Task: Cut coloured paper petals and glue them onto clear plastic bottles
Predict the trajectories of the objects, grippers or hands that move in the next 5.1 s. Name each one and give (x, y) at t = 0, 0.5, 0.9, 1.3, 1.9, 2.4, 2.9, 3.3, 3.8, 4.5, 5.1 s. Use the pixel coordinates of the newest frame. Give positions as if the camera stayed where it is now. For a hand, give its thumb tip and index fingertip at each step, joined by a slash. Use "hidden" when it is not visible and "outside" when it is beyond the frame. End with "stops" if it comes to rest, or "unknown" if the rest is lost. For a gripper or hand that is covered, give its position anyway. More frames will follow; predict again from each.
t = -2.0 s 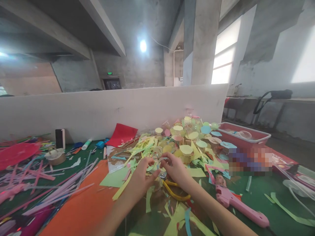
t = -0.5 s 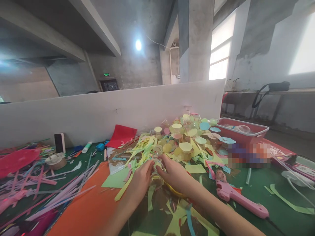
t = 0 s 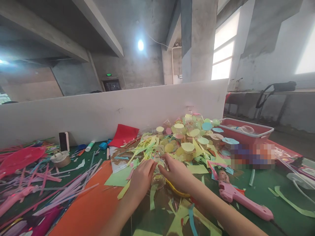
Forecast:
left hand: (156, 164)/(154, 172) (157, 166)/(154, 173) (154, 163)/(151, 171) (143, 160)/(147, 156) (133, 173)/(132, 170) (129, 171)/(132, 170) (131, 176)/(131, 175) (132, 174)/(132, 173) (152, 167)/(151, 161) (154, 164)/(152, 174) (150, 163)/(149, 169)
right hand: (160, 166)/(161, 162) (166, 161)/(159, 158) (170, 157)/(162, 152) (167, 155)/(165, 152) (162, 162)/(164, 148) (159, 165)/(157, 153) (161, 163)/(162, 155) (168, 167)/(167, 155) (163, 170)/(157, 153) (160, 170)/(157, 153) (159, 167)/(158, 161)

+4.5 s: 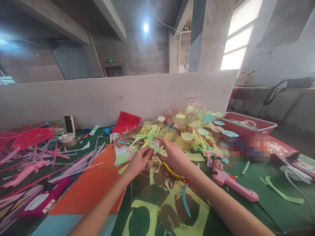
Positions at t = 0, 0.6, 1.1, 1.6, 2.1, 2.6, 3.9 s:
small clear plastic bottle piece: (155, 164) (155, 164) (155, 164) (155, 164) (155, 162) (152, 155) hidden
left hand: (153, 149)/(150, 157) (150, 147)/(148, 153) (150, 147)/(147, 154) (151, 149)/(154, 152) (154, 170)/(153, 161) (155, 159)/(153, 150) outside/(94, 227)
right hand: (158, 154)/(157, 139) (158, 152)/(157, 146) (162, 150)/(157, 141) (166, 146)/(162, 143) (165, 152)/(163, 151) (163, 151)/(159, 152) (162, 144)/(161, 141)

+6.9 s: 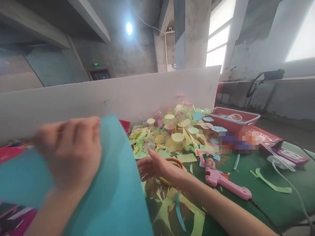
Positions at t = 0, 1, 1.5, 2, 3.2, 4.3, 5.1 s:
light blue paper sheet: hidden (136, 166) (137, 160) (132, 151) (130, 146) (131, 138) (130, 144)
right hand: (147, 151)/(133, 172) (156, 153)/(158, 157) (159, 150)/(159, 144) (150, 179)/(137, 167) (149, 161)/(150, 165) (156, 145)/(156, 148) (151, 149)/(157, 157)

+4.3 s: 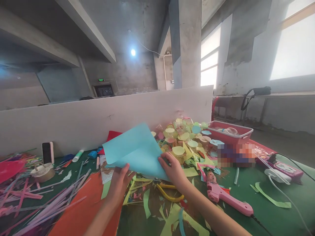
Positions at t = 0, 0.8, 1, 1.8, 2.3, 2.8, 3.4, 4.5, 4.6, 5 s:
light blue paper sheet: (137, 151) (135, 157) (135, 158) (135, 159) (136, 160) (125, 156) (124, 156) (123, 157) (123, 157) (124, 153)
left hand: (129, 162)/(126, 155) (128, 162)/(125, 156) (127, 163)/(124, 156) (132, 165)/(129, 158) (132, 165)/(129, 159) (122, 163)/(117, 157) (122, 161)/(116, 157) (121, 162)/(117, 158) (121, 162)/(117, 158) (143, 168)/(142, 170)
right hand: (160, 158)/(159, 161) (156, 162)/(161, 170) (156, 162)/(162, 170) (154, 165)/(161, 173) (154, 165)/(161, 173) (151, 176)/(159, 181) (152, 174)/(160, 180) (151, 174)/(160, 181) (151, 173)/(160, 180) (153, 168)/(160, 177)

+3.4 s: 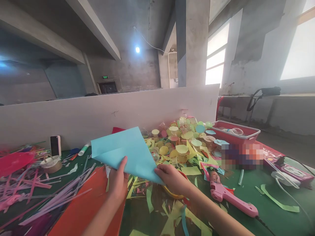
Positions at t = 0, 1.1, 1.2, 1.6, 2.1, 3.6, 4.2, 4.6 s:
light blue paper sheet: (128, 151) (128, 152) (128, 152) (128, 149) (130, 144) (143, 142) (143, 141) (142, 136)
left hand: (126, 156)/(121, 152) (125, 157)/(121, 154) (125, 157)/(121, 154) (147, 164)/(146, 166) unknown
right hand: (155, 170)/(164, 177) (155, 171)/(163, 177) (155, 169)/(163, 176) (156, 165)/(164, 173) (159, 160)/(165, 169) (174, 150)/(172, 155) (182, 145)/(179, 143) (156, 168)/(153, 168)

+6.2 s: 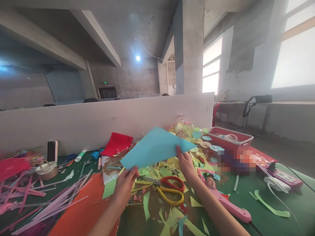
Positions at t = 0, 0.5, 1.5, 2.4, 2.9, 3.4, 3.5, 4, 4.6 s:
light blue paper sheet: (155, 148) (150, 148) (144, 148) (142, 151) (130, 156) (135, 142) (140, 140) (142, 150) (127, 135)
yellow-handled scissors: (164, 190) (164, 190) (164, 190) (164, 190) (164, 190) (164, 190) (164, 190) (160, 177) (163, 162)
left hand: (137, 168)/(136, 172) (130, 165)/(129, 168) (124, 163)/(122, 166) (122, 162)/(121, 161) (116, 156)/(116, 151) (129, 145)/(123, 137) (133, 143)/(129, 136) (139, 138)/(138, 137) (117, 129)/(115, 134)
right hand: (176, 146)/(175, 159) (179, 145)/(177, 158) (179, 145)/(178, 161) (172, 150)/(168, 166) (150, 176)/(150, 182) (163, 178)/(163, 174) (163, 183)/(165, 179) (164, 189)/(165, 184) (158, 168)/(165, 167)

